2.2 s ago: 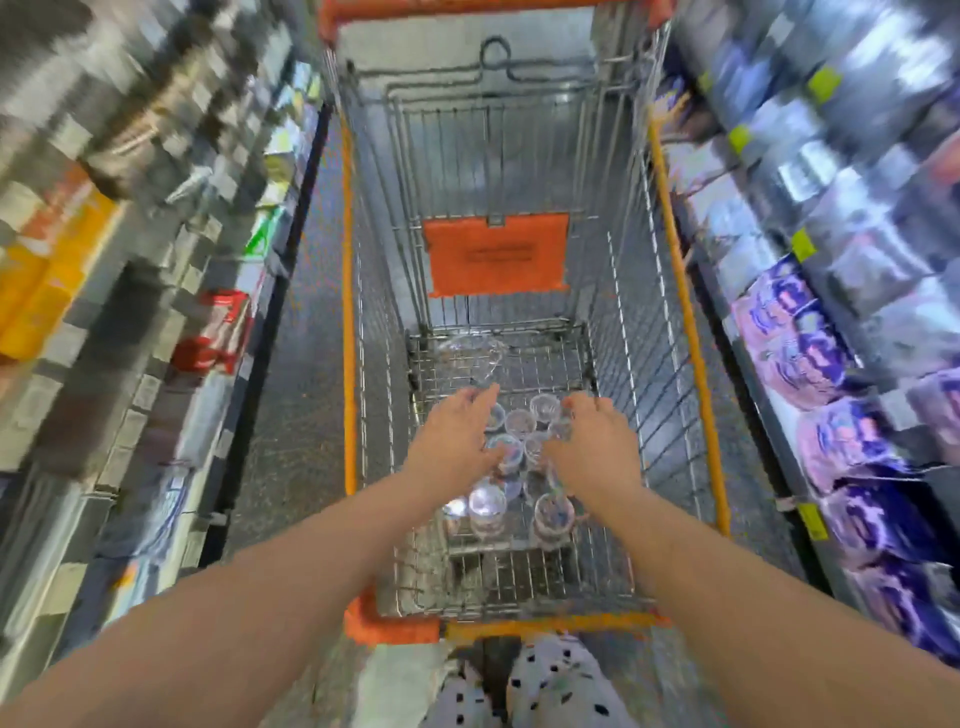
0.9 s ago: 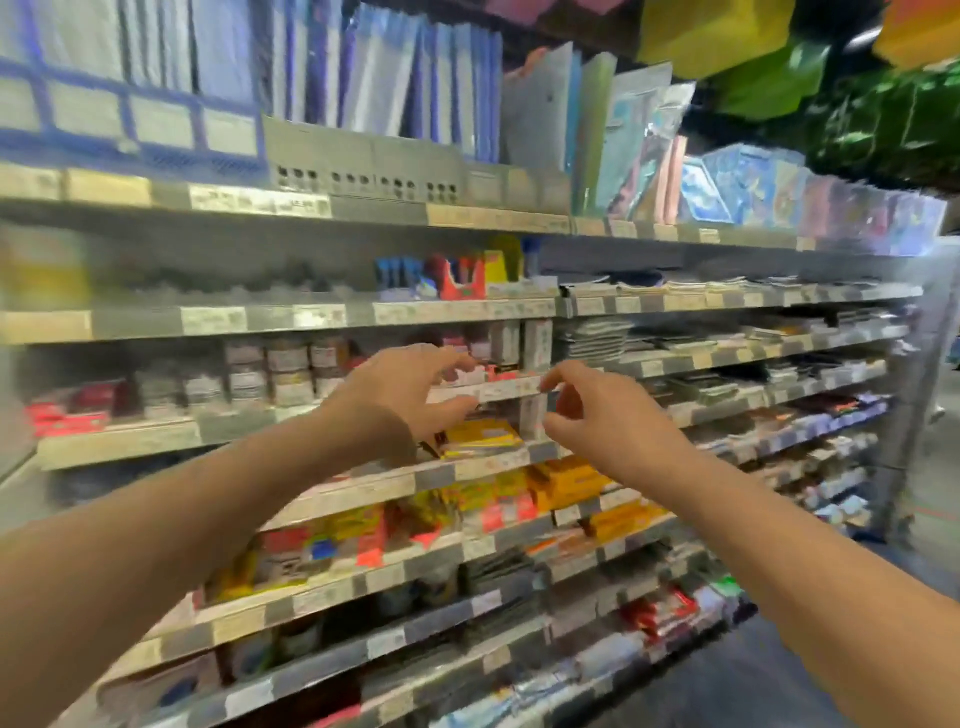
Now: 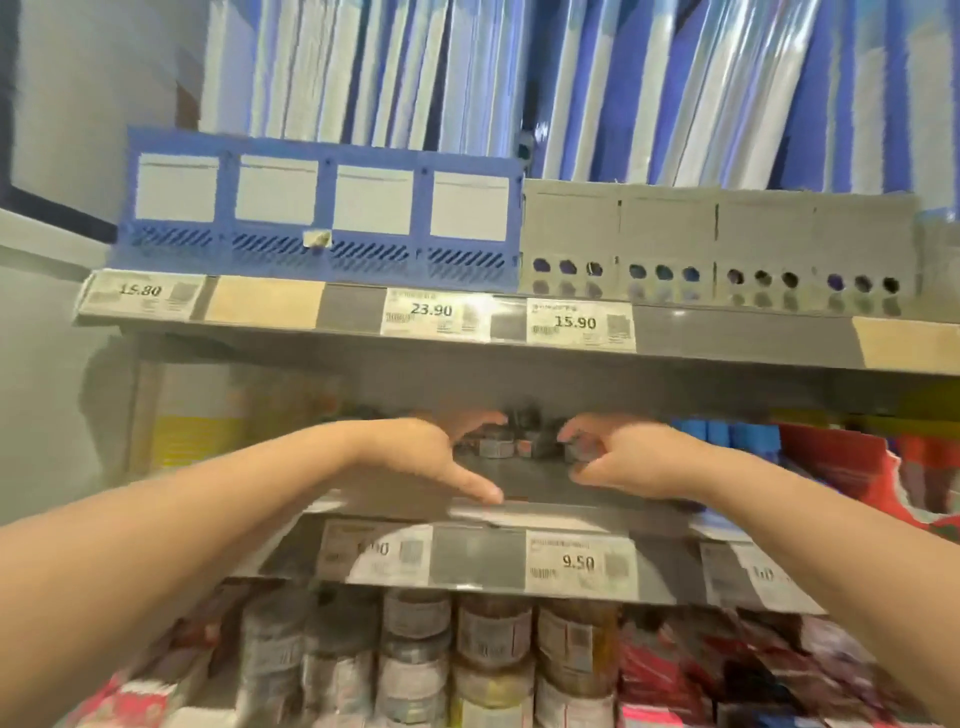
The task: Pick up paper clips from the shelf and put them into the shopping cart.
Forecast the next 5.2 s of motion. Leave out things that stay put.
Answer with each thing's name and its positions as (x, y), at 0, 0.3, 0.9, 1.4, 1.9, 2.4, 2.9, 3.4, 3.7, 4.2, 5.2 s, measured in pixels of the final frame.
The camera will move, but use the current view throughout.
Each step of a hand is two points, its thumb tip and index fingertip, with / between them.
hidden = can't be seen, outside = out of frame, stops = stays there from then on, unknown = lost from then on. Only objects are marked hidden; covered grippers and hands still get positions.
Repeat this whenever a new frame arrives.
clear round tub of paper clips: hidden (487, 433) (501, 445) (505, 459) (520, 458) (645, 649) hidden hidden hidden hidden hidden
clear round tub of paper clips: hidden (536, 437) (576, 451) (582, 462) (571, 459) (810, 722) hidden hidden hidden hidden hidden
left hand: (499, 490)/(500, 434) (497, 452)/(502, 415) (532, 452)/(520, 438) (531, 460)/(517, 440) (544, 467)/(531, 447) (729, 689)/(694, 606) unknown
right hand: (566, 466)/(561, 453) (539, 452)/(537, 429) (551, 461)/(561, 447) (562, 473)/(553, 456) (553, 468)/(544, 448) outside/(666, 577) unknown

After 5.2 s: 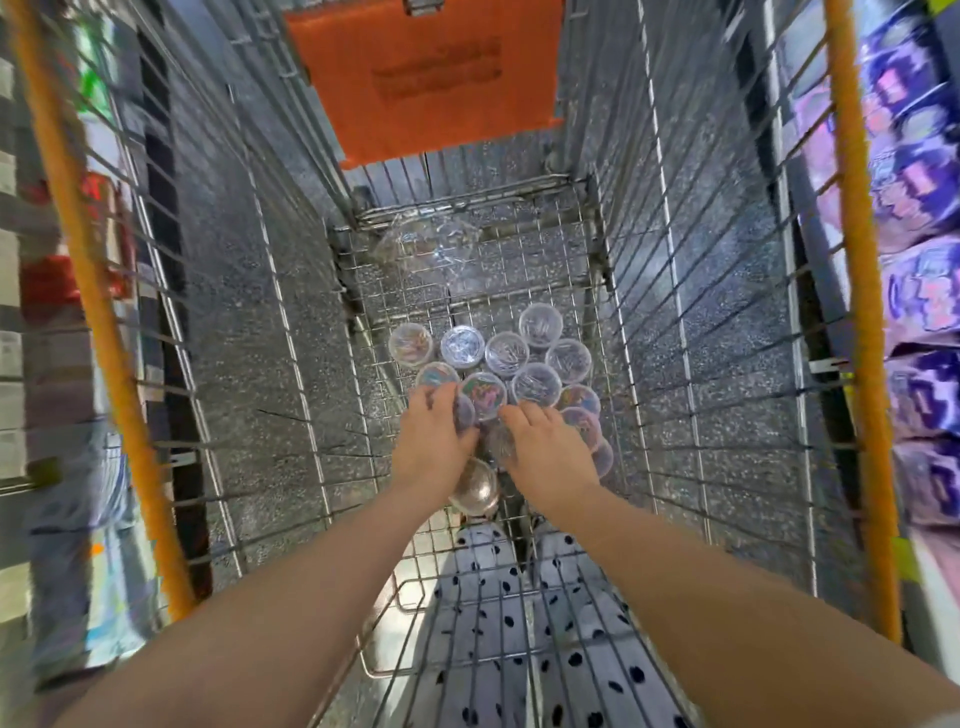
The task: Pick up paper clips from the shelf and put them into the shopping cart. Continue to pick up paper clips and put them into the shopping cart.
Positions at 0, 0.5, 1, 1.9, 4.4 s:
clear round tub of paper clips: (459, 410) (441, 369) (444, 384) hidden hidden
clear round tub of paper clips: (502, 440) (518, 441) stops
left hand: (478, 422)/(455, 376) (457, 377)/(438, 352) (470, 427)/(443, 352) (119, 651)/outside unknown
right hand: (512, 445)/(501, 402) (539, 455)/(523, 414) (543, 456)/(527, 417) (176, 580)/(109, 501) unknown

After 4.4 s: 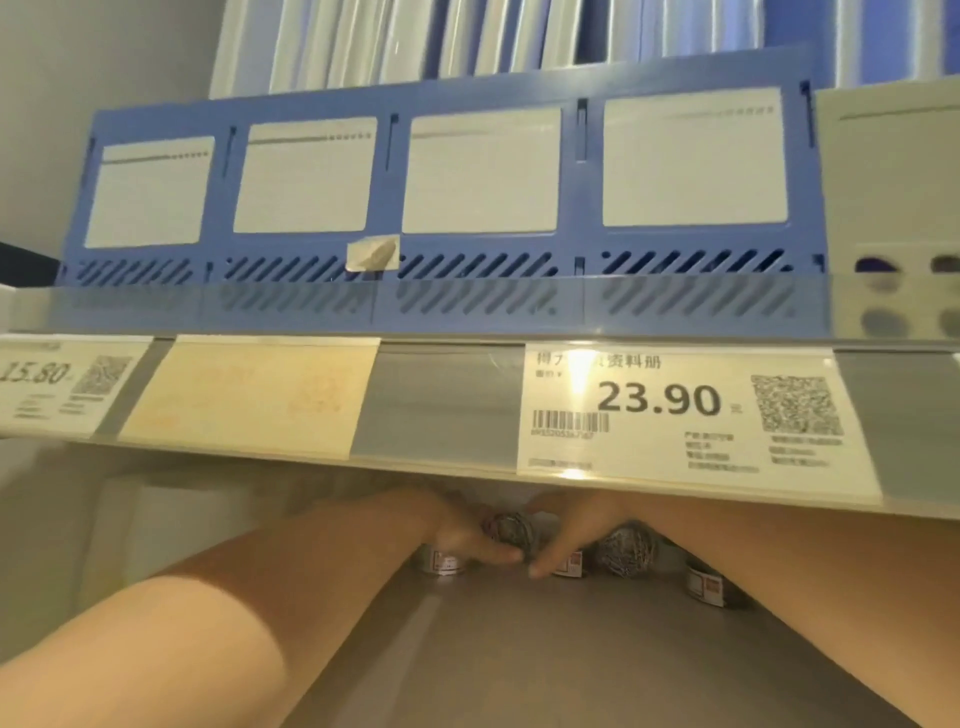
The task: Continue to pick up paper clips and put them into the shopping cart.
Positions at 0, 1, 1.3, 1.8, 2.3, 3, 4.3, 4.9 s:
clear round tub of paper clips: (446, 552) (543, 596) (647, 661) hidden hidden hidden hidden hidden
clear round tub of paper clips: (566, 555) (662, 648) outside hidden hidden hidden hidden hidden
left hand: (532, 564)/(505, 510) (614, 699)/(586, 607) outside/(775, 585) unknown
right hand: (524, 553)/(499, 493) outside/(631, 649) outside/(865, 666) unknown

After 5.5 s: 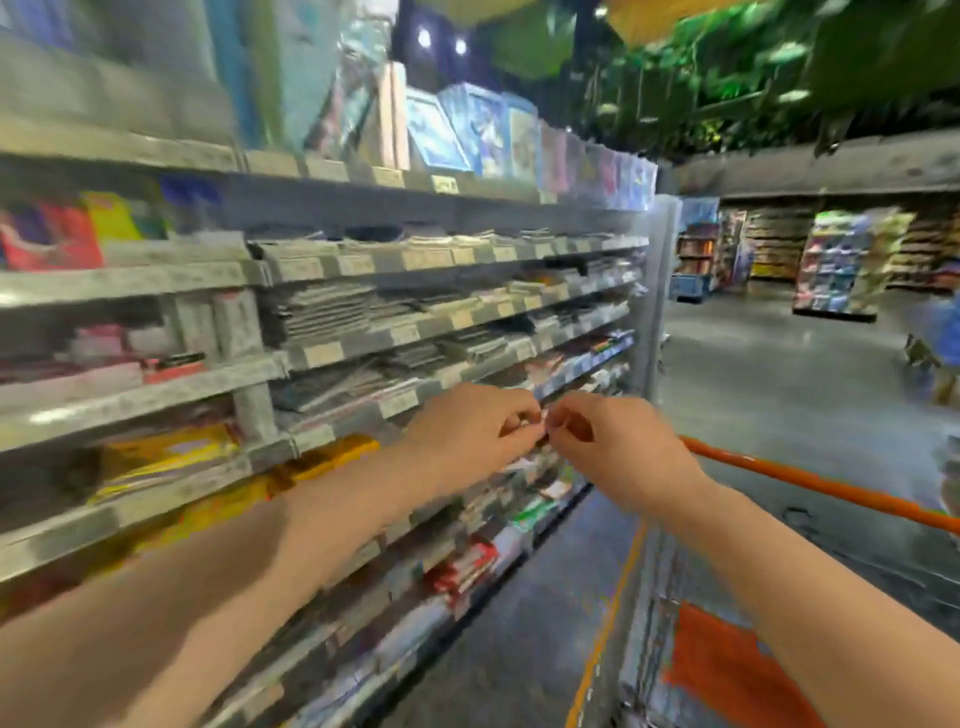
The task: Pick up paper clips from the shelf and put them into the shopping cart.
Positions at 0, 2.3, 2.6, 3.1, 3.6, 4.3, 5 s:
clear round tub of paper clips: hidden outside outside outside outside outside (754, 604)
clear round tub of paper clips: hidden outside outside outside outside (173, 445) (818, 631)
left hand: (546, 423)/(543, 424) outside outside outside outside (55, 514)/(78, 440) (795, 650)/(776, 575)
right hand: (548, 423)/(542, 426) outside outside outside outside (98, 513)/(128, 385) (772, 657)/(775, 564)

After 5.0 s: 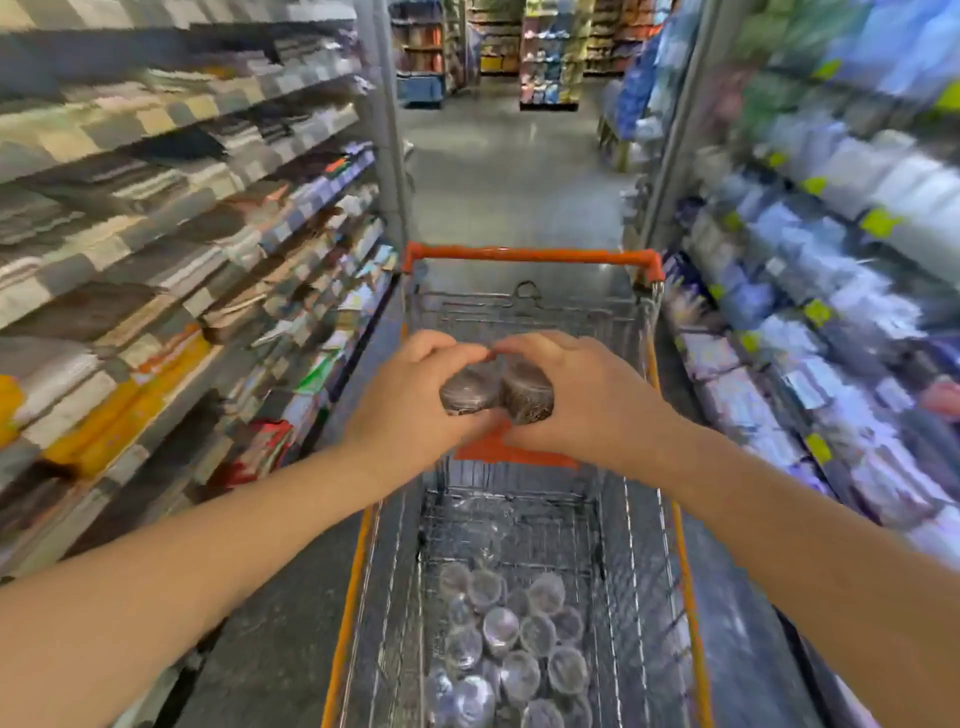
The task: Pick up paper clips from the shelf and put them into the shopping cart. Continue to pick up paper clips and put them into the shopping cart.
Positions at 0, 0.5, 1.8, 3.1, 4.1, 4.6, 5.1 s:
clear round tub of paper clips: (471, 390) (519, 547) hidden hidden hidden hidden hidden
clear round tub of paper clips: (526, 390) (542, 554) hidden hidden hidden hidden hidden
left hand: (509, 418)/(488, 352) (537, 564)/(525, 513) (516, 539)/(519, 523) unknown
right hand: (492, 433)/(485, 341) (525, 571)/(531, 515) (513, 550)/(517, 530) unknown

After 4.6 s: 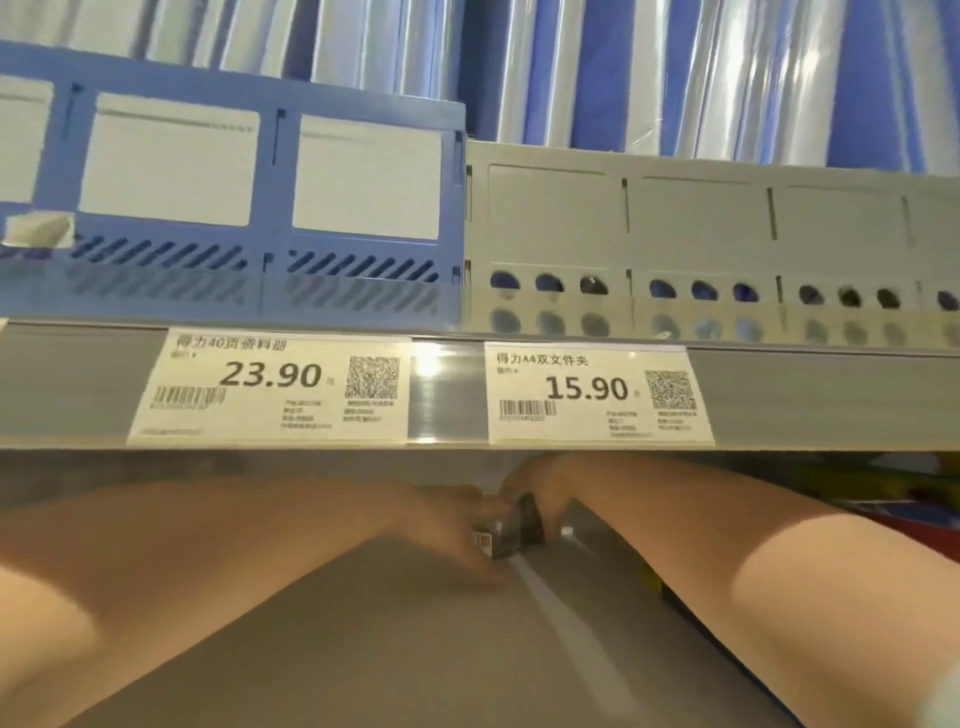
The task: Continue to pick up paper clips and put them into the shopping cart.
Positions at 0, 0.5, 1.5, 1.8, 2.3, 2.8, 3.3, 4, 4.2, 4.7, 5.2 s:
clear round tub of paper clips: (484, 556) (495, 538) (442, 598) (462, 612) hidden hidden hidden hidden hidden hidden hidden
clear round tub of paper clips: (533, 519) (551, 531) (595, 581) (714, 670) hidden hidden hidden hidden hidden hidden hidden
right hand: (547, 539)/(520, 510) (558, 554)/(565, 549) (572, 606)/(578, 554) (669, 699)/(684, 594) unknown

